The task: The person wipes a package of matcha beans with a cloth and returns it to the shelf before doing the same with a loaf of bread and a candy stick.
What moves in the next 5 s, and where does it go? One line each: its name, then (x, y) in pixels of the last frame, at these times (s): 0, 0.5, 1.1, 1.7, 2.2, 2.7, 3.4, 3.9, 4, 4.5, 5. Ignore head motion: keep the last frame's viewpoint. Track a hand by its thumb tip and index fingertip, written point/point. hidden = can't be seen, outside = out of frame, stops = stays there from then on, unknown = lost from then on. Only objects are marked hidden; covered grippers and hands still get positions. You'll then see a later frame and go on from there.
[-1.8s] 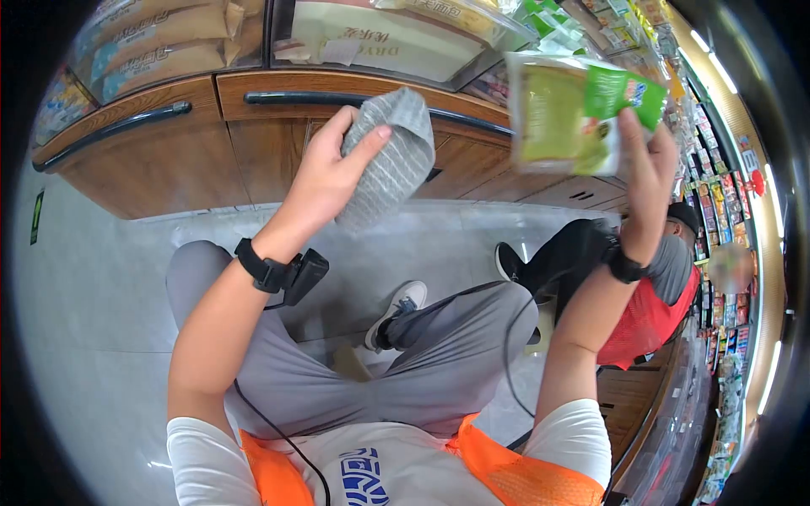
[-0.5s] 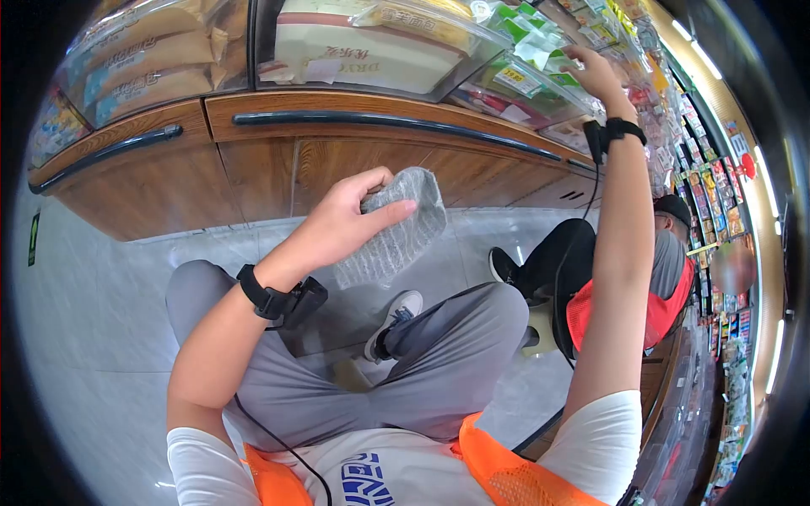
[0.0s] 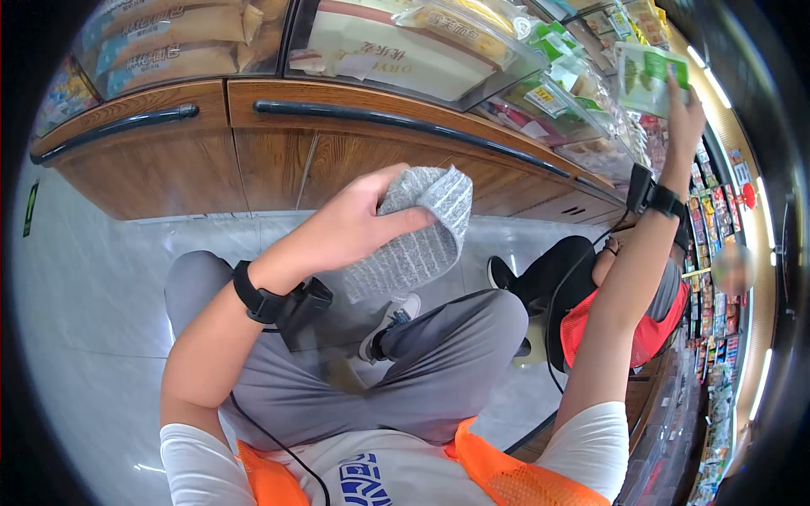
gray striped cloth: (415, 234) (369, 202) (364, 172) (340, 164) (423, 179) (402, 204) (403, 194) (396, 195) (400, 192) (399, 196) (378, 187)
green and white matcha snack packet: (651, 80) (502, 151) (441, 183) (427, 178) (448, 205) (442, 205) (445, 198) (432, 220) (426, 228) (416, 238) (439, 181)
left hand: (435, 216)/(433, 195) (378, 166)/(389, 140) (385, 118)/(374, 110) (347, 86)/(348, 99) (425, 193)/(441, 143) (410, 166)/(408, 161) (406, 161)/(405, 152) (405, 176)/(399, 157) (408, 182)/(401, 160) (404, 195)/(394, 176) (395, 152)/(398, 134)
right hand: (670, 77)/(676, 82) (558, 125)/(541, 101) (468, 161)/(455, 154) (456, 158)/(443, 152) (451, 170)/(435, 157) (437, 180)/(421, 166) (444, 171)/(429, 165) (426, 191)/(418, 181) (425, 195)/(415, 181) (419, 203)/(409, 183) (424, 185)/(428, 178)

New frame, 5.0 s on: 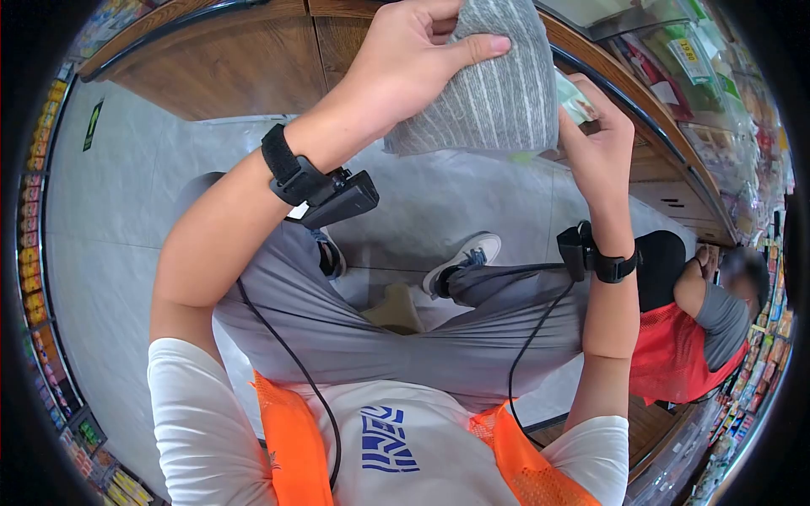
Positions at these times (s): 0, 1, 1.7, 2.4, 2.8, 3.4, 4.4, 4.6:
gray striped cloth: (487, 86) (538, 93) (546, 93) (479, 106) (480, 110) (478, 110) (503, 75) (537, 84)
green and white matcha snack packet: (566, 104) (524, 162) (538, 164) (546, 153) (552, 145) (559, 129) (589, 113) (612, 114)
left hand: (518, 44)/(522, 27) (532, 84)/(525, 56) (533, 92)/(542, 69) (515, 60)/(522, 30) (528, 77)/(529, 50) (530, 62)/(529, 37) (531, 43)/(521, 24) (570, 60)/(552, 28)
right hand: (546, 104)/(552, 98) (548, 116)/(563, 108) (546, 127)/(564, 109) (537, 118)/(537, 117) (580, 92)/(546, 95) (613, 102)/(566, 85) (635, 86)/(607, 65) (660, 98)/(632, 72)

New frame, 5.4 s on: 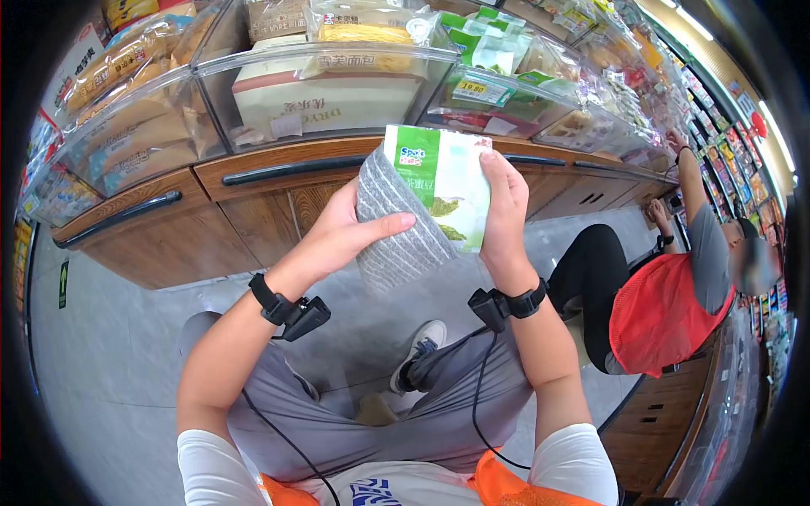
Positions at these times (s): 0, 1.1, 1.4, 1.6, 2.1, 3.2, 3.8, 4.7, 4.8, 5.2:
gray striped cloth: (396, 228) (357, 217) (360, 220) (368, 222) (381, 234) (377, 225) (364, 223) (322, 196) (324, 198) (346, 221)
green and white matcha snack packet: (439, 187) (412, 156) (424, 162) (414, 150) (427, 163) (494, 58) (494, 58) hidden hidden hidden
green and white matcha snack packet: hidden hidden hidden hidden hidden (541, 68) (536, 22) (421, 186) (417, 192) (421, 203)
left hand: (413, 220)/(408, 181) (370, 207)/(360, 174) (377, 210)/(369, 175) (375, 196)/(371, 174) (393, 216)/(387, 190) (381, 200)/(386, 194) (334, 166)/(365, 172) (344, 184)/(341, 158) (350, 186)/(344, 155) (364, 177)/(361, 143)
right hand: (485, 155)/(465, 148) (510, 243)/(503, 252) (431, 167)/(425, 153) (425, 164)/(414, 166) (471, 143)/(448, 148) (572, 60)/(566, 56) (553, 17)/(557, 14) (447, 175)/(443, 178) (437, 182)/(438, 187) (435, 194)/(437, 195)

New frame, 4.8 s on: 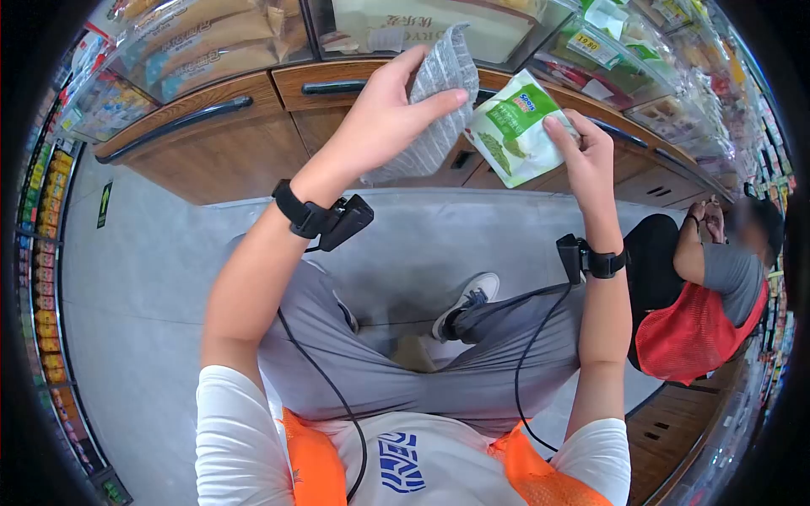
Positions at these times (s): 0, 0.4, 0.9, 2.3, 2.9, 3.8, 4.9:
gray striped cloth: (433, 108) (451, 137) (454, 131) (445, 160) (454, 164) (442, 167) (439, 171)
green and white matcha snack packet: (520, 128) (523, 141) (520, 143) (508, 158) (511, 158) (504, 159) (502, 159)
left hand: (467, 99)/(460, 68) (480, 94)/(479, 61) (478, 85)/(470, 63) (482, 115)/(481, 106) (494, 145)/(490, 105) (499, 133)/(492, 99) (493, 120)/(491, 101)
right hand: (547, 120)/(544, 127) (544, 132)/(542, 135) (537, 134)/(540, 130) (531, 143)/(534, 141) stops

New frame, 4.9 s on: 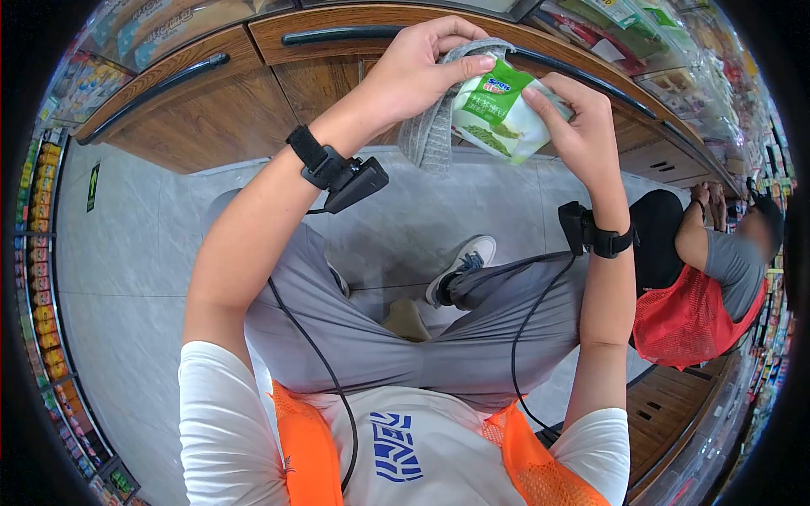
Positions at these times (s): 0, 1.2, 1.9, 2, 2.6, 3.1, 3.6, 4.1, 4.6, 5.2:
gray striped cloth: (430, 120) (443, 106) (453, 83) (451, 85) (466, 131) (514, 76) (520, 86) (513, 91) (517, 93) (510, 92)
green and white matcha snack packet: (502, 110) (510, 104) (523, 99) (521, 100) (508, 110) (529, 92) (549, 72) (544, 72) stops
left hand: (493, 64)/(490, 46) (485, 56)/(487, 46) (455, 32)/(459, 29) (458, 42)/(462, 42) (514, 95)/(510, 95) (524, 93)/(515, 83) (526, 108)/(526, 84) (509, 100)/(513, 75) (497, 103)/(506, 85) (495, 99)/(497, 81)
right hand: (529, 92)/(536, 91) (535, 88)/(538, 83) (546, 83)/(543, 87) (545, 84)/(538, 88) (525, 86)/(501, 86) (546, 72)/(525, 73) (549, 72)/(526, 74) (535, 73)/(515, 76) (527, 72)/(515, 86) (520, 71)/(504, 83)

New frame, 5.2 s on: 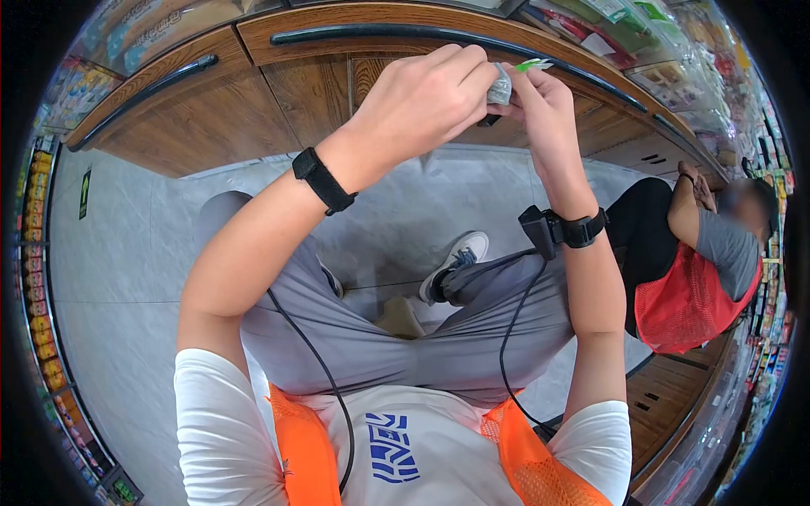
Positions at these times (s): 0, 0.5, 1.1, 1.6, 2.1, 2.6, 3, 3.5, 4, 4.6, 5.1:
gray striped cloth: (499, 86) (495, 90) (448, 124) (429, 130) (422, 137) (421, 134) (427, 122) (431, 114) (433, 143) (434, 159) (446, 135)
green and white matcha snack packet: (528, 67) (529, 68) (504, 84) (488, 90) (491, 89) (485, 93) (489, 87) (512, 77) (510, 104) (538, 120) (545, 83)
left hand: (484, 94)/(485, 76) (475, 93)/(486, 76) (474, 87)/(484, 69) (484, 80)/(490, 58) (476, 77)/(489, 59) (476, 83)/(479, 66) (477, 73)/(480, 55) (474, 67)/(478, 61) (496, 63)/(520, 63) (474, 52)/(500, 85) (483, 68)/(501, 86)
right hand: (509, 66)/(493, 77) (509, 66)/(492, 75) (514, 66)/(494, 74) (532, 64)/(504, 66) (516, 70)/(492, 76) (510, 69)/(489, 76) (519, 63)/(501, 70) (551, 59)/(531, 57) (558, 74)/(531, 73) (600, 84)/(573, 63) (600, 73)/(583, 55)

